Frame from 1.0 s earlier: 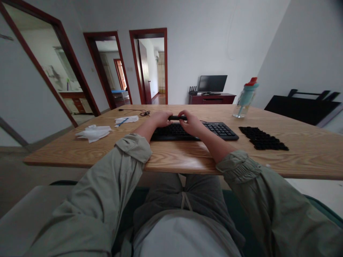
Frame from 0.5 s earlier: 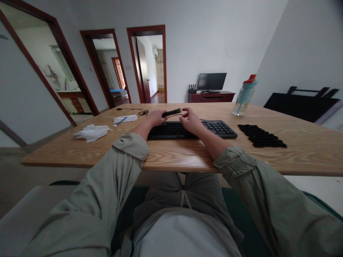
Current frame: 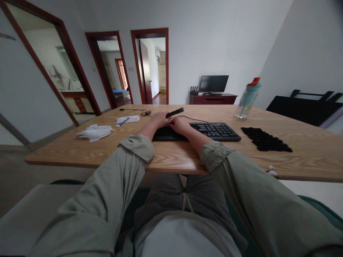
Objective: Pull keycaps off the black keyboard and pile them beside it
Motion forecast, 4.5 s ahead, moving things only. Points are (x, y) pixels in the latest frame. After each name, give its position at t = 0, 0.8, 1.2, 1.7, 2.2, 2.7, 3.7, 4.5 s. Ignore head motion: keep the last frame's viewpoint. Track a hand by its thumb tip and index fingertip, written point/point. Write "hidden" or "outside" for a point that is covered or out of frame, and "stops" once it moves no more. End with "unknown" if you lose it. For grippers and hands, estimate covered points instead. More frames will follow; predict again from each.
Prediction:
black-handled keycap puller: (175, 113) (171, 112) (169, 110) (167, 110) (157, 101) (152, 100) (158, 102) (163, 108)
left hand: (171, 117)/(169, 116) (167, 118)/(167, 116) (168, 116)/(167, 117) (168, 116)/(166, 118) (159, 107)/(159, 111) (154, 105)/(154, 108) (159, 108)/(158, 108) (164, 111)/(163, 110)
right hand: (169, 124)/(169, 125) (171, 124)/(170, 124) (168, 126)/(166, 124) (168, 126)/(166, 125) (168, 126)/(163, 116) (176, 122)/(171, 120) unknown

